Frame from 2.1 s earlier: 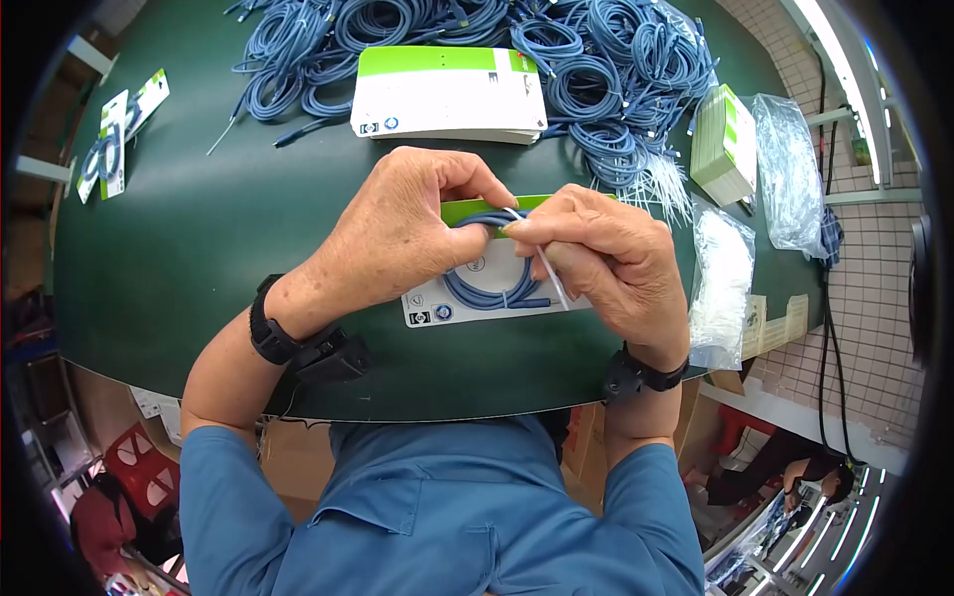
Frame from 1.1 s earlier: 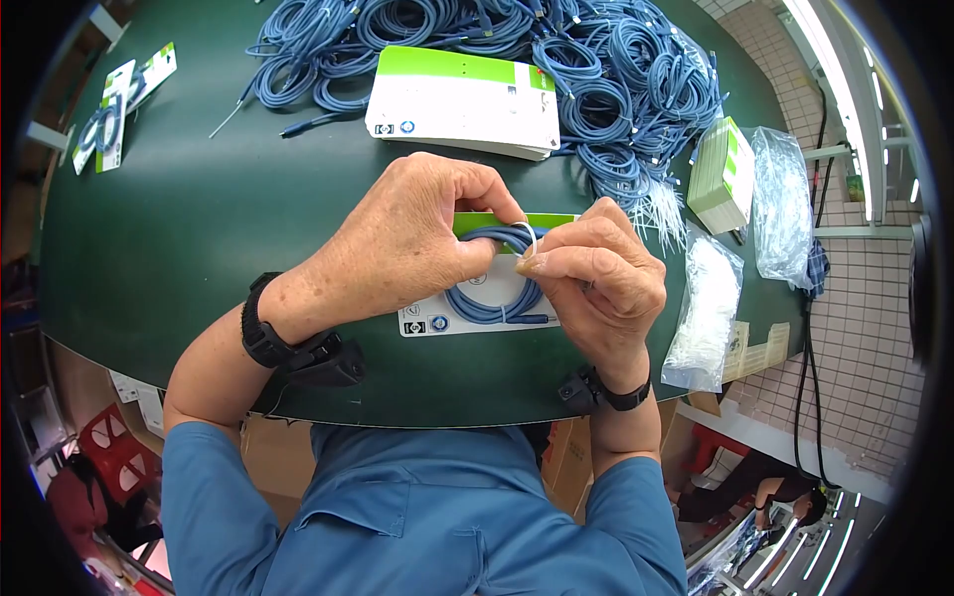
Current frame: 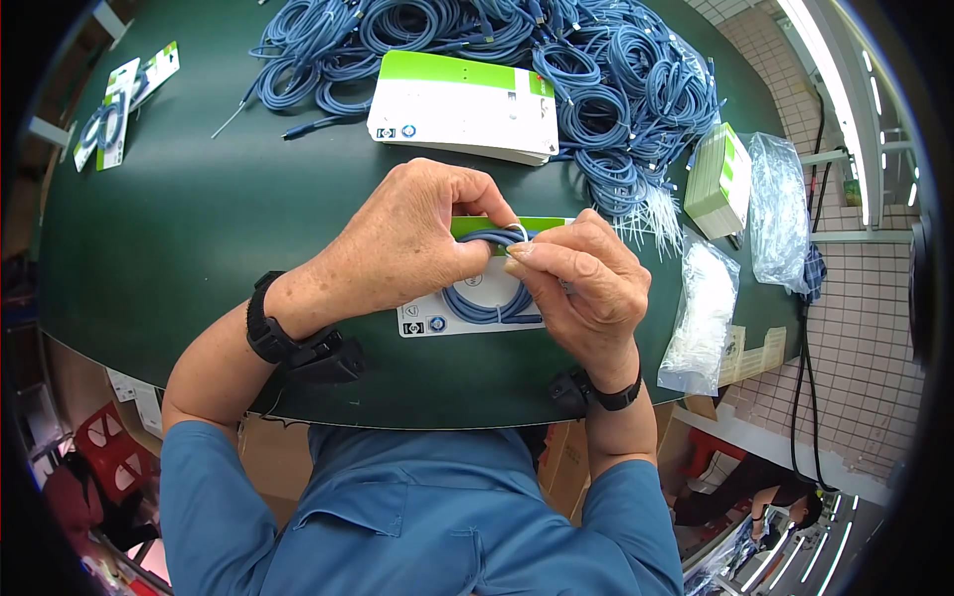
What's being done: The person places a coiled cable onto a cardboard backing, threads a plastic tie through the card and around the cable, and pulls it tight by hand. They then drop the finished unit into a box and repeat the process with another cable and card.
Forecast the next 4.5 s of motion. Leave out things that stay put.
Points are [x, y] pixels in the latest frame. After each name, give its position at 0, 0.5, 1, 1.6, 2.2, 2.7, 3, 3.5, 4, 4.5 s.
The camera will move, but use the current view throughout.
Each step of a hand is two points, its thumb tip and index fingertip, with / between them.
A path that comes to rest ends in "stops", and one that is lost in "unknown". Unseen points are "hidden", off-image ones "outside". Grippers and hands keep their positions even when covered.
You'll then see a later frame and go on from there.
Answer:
green and white backing card: hidden [497, 282] [499, 285] [507, 281] [535, 282] [532, 296] [539, 308] [547, 310] [550, 203] [546, 199]
coiled blue cable: hidden [489, 279] [490, 281] [491, 278] [502, 282] [506, 296] [504, 304] [520, 270] [538, 233] [533, 230]
white zip tie: [522, 234] [512, 232] [518, 240] [512, 249] [510, 240] [516, 254] [509, 273] [519, 246] [556, 176] hidden
right hand: [509, 265]/[520, 250] [503, 258]/[510, 245] [514, 269]/[511, 260] [527, 259]/[527, 241] [606, 242]/[524, 217] [520, 249]/[533, 232] [540, 236]/[550, 234] [543, 238]/[547, 240] [615, 183]/[603, 170] [574, 217]/[542, 191]

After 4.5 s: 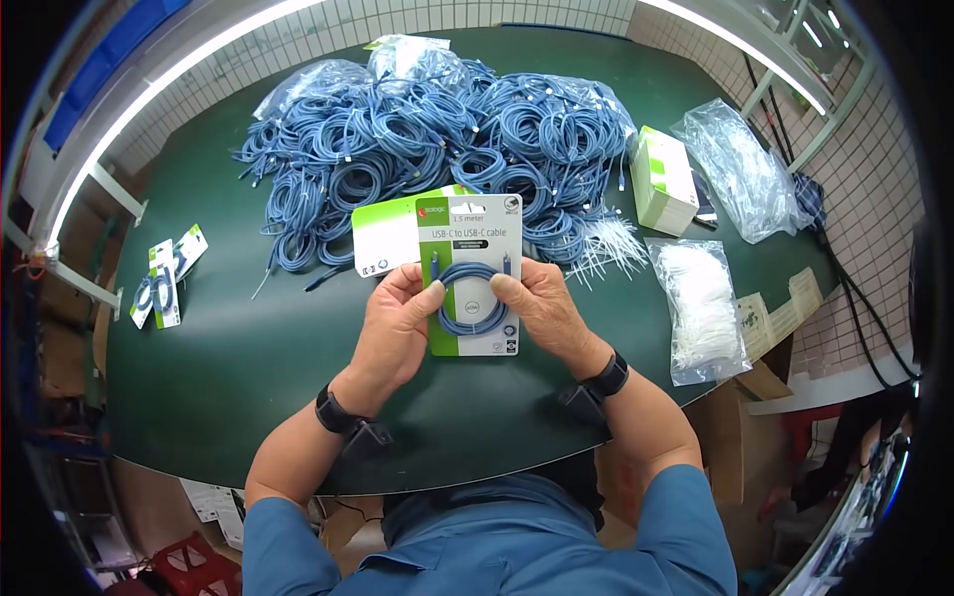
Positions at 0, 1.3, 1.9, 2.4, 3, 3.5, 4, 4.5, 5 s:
green and white backing card: [471, 276] [488, 277] [501, 266] [517, 240] [467, 293] [471, 278] [458, 249] [455, 252] [478, 264]
coiled blue cable: [471, 299] [488, 294] [499, 281] [506, 265] [470, 306] [477, 283] [466, 258] [464, 258] [485, 274]
left hand: [439, 282]/[437, 268] [487, 272]/[487, 247] [486, 271]/[475, 228] [484, 295]/[481, 258] [473, 304]/[467, 219] [470, 271]/[461, 234] [444, 250]/[443, 220] [448, 249]/[441, 219] [471, 269]/[467, 241]
right hand: [492, 279]/[472, 271] [518, 254]/[490, 253] [519, 244]/[505, 235] [571, 218]/[576, 189] [497, 307]/[493, 272] [503, 282]/[504, 250] [544, 258]/[540, 242] [574, 275]/[581, 261] [588, 258]/[599, 245]

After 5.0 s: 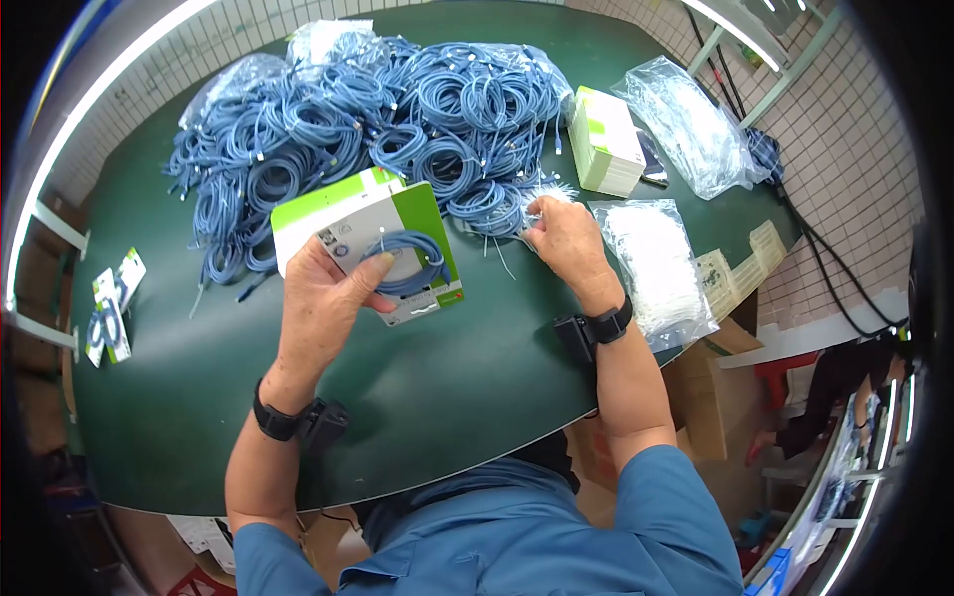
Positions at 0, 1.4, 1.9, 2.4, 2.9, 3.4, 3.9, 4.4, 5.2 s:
green and white backing card: [395, 252] [403, 295] [415, 309] [415, 309] [415, 318] [373, 276] [365, 273] [377, 305] [385, 330]
coiled blue cable: [404, 262] [415, 310] [419, 320] hidden hidden hidden hidden hidden [388, 332]
white zip tie: hidden [428, 256] [419, 260] [417, 255] [433, 254] [398, 215] [402, 220] [410, 253] [419, 331]
white zip tie: hidden [566, 207] [476, 194] [451, 213] [457, 210] [510, 319] [469, 327] [474, 324] [376, 295]
left hand: [387, 259]/[381, 227] [384, 300]/[404, 292] [396, 319]/[409, 298] [406, 329]/[411, 308] [416, 347]/[407, 324] [390, 320]/[366, 313] [393, 319]/[369, 312] [393, 346]/[389, 342] [354, 283]/[367, 263]
right hand: [527, 230]/[538, 214] [575, 214]/[575, 217] [479, 233]/[477, 235] [468, 238]/[465, 248] [474, 234]/[472, 232] [456, 290]/[464, 283] [423, 320]/[418, 308] [436, 344]/[428, 330] [436, 307]/[431, 289]

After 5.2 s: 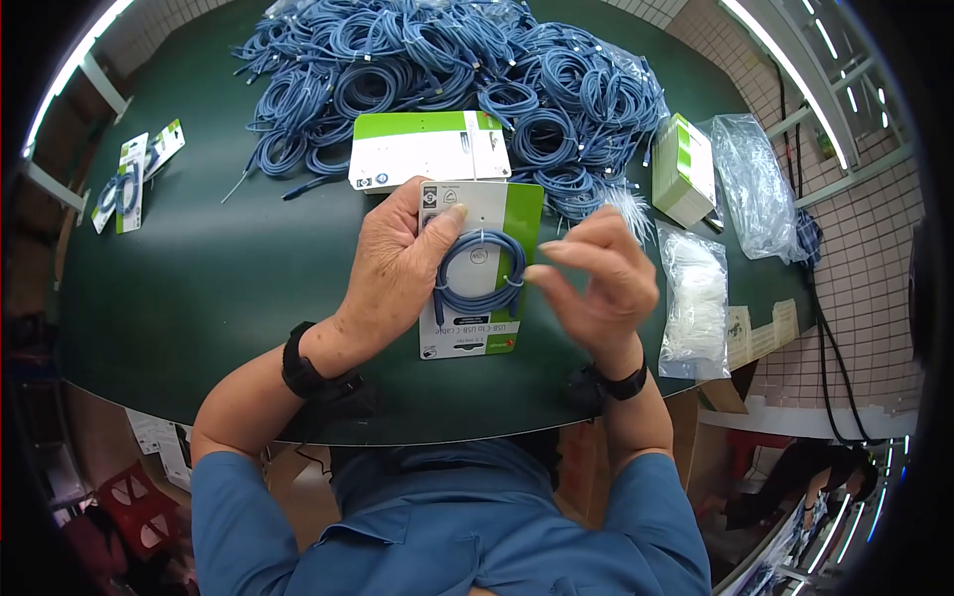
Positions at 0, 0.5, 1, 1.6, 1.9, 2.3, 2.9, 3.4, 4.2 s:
green and white backing card: [477, 270] [483, 284] [489, 258] [482, 253] [483, 258] [468, 248] [480, 259] [473, 266] [485, 261]
coiled blue cable: [480, 273] [484, 281] [492, 257] [485, 250] [486, 256] [469, 255] [481, 258] [475, 263] [483, 261]
white zip tie: [480, 231] [495, 244] [494, 260] [485, 274] [490, 246] [482, 230] [491, 220] [486, 231] [499, 233]
left hand: [463, 210]/[479, 196] [475, 228]/[487, 213] [481, 235]/[487, 204] [471, 226]/[479, 195] [473, 229]/[481, 200] [456, 217]/[460, 181] [468, 231]/[470, 193] [474, 237]/[476, 208] [478, 244]/[478, 204]
right hand: [535, 264]/[552, 242] [499, 262]/[509, 255] [492, 294]/[506, 293] [471, 339]/[490, 327] [478, 304]/[494, 291] [487, 252]/[491, 242] [504, 227]/[509, 211] [511, 237]/[499, 220] [511, 269]/[502, 258]

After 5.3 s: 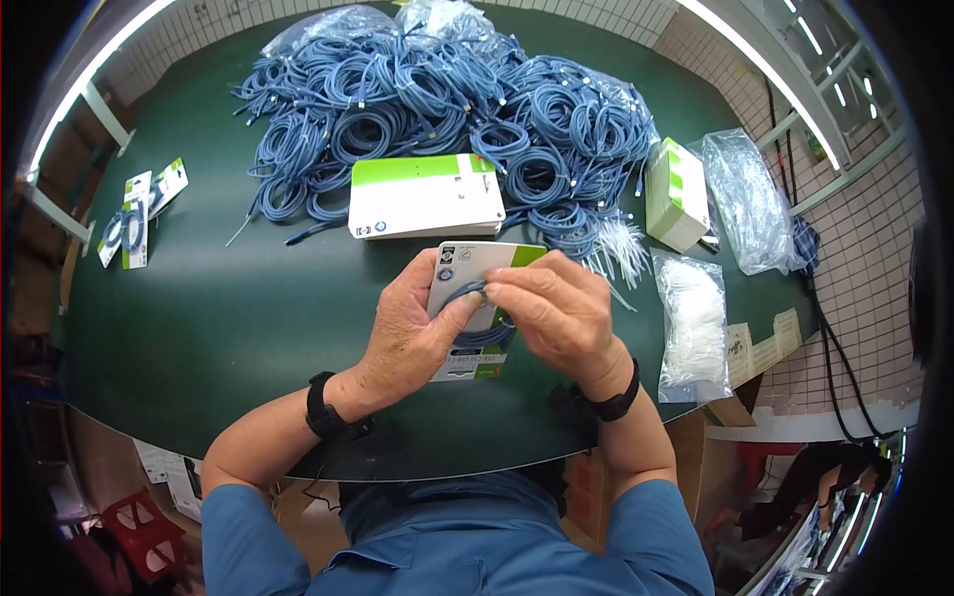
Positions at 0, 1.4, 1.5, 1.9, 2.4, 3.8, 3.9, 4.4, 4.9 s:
green and white backing card: [481, 310] [539, 347] [542, 349] [520, 356] [458, 313] [492, 289] [495, 288] [501, 288] [515, 268]
coiled blue cable: [479, 314] [547, 355] [548, 358] [525, 363] [465, 314] [491, 277] [491, 274] [504, 272] [520, 263]
white zip tie: hidden [524, 367] [523, 370] [506, 378] hidden hidden hidden hidden hidden
white zip tie: [484, 285] [502, 319] [501, 322] [501, 288] hidden [478, 239] [482, 236] [493, 230] hidden
left hand: [479, 298]/[476, 262] [499, 336]/[496, 295] [500, 337]/[494, 297] [498, 334]/[484, 301] [458, 264]/[444, 242] [475, 316]/[479, 296] [476, 315]/[480, 297] [472, 307]/[490, 291] [467, 306]/[460, 264]
right hand: [506, 292]/[497, 287] [511, 277]/[519, 284] [508, 277]/[522, 283] [504, 270]/[525, 276] [489, 281]/[474, 270] [494, 274]/[484, 256] [498, 269]/[488, 252] unknown

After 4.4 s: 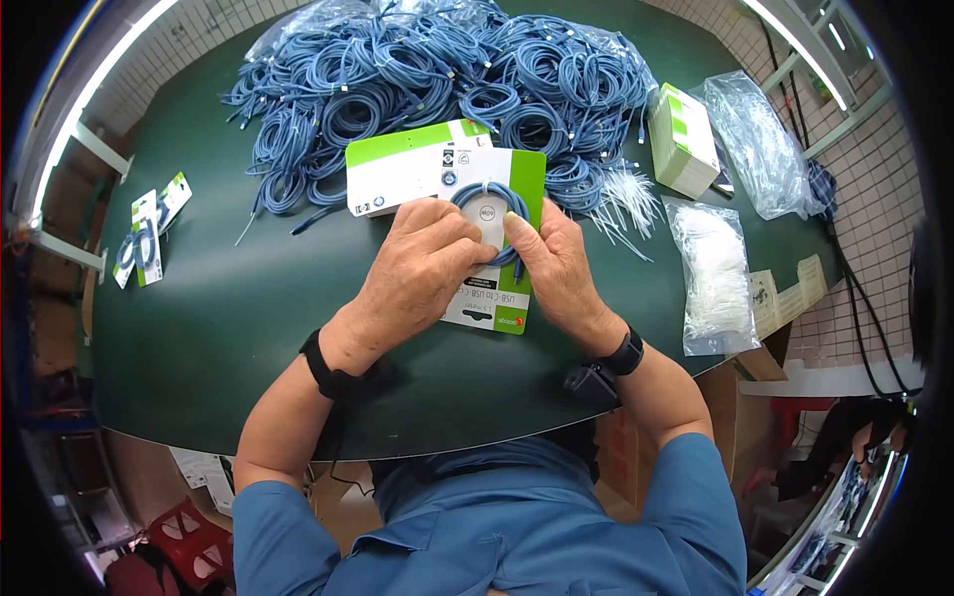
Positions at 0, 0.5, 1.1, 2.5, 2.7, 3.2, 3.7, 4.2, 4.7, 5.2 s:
green and white backing card: [490, 241] [502, 220] [182, 191] [171, 191] stops
coiled blue cable: [489, 223] [505, 212] [167, 184] stops
green and white backing card: hidden hidden [418, 165] [418, 165] [398, 192] [426, 266] stops
coiled blue cable: hidden hidden hidden [585, 160] [570, 137] [498, 208] [487, 225] [510, 215] [507, 212] [475, 229]
left hand: [474, 269]/[489, 250] [467, 267]/[457, 226] [226, 235]/[229, 222] [562, 170]/[559, 147] [555, 141]/[552, 131] [471, 192]/[493, 188] [460, 214]/[482, 205] [517, 305]/[523, 304] [460, 226]/[489, 214] [405, 195]/[449, 186]

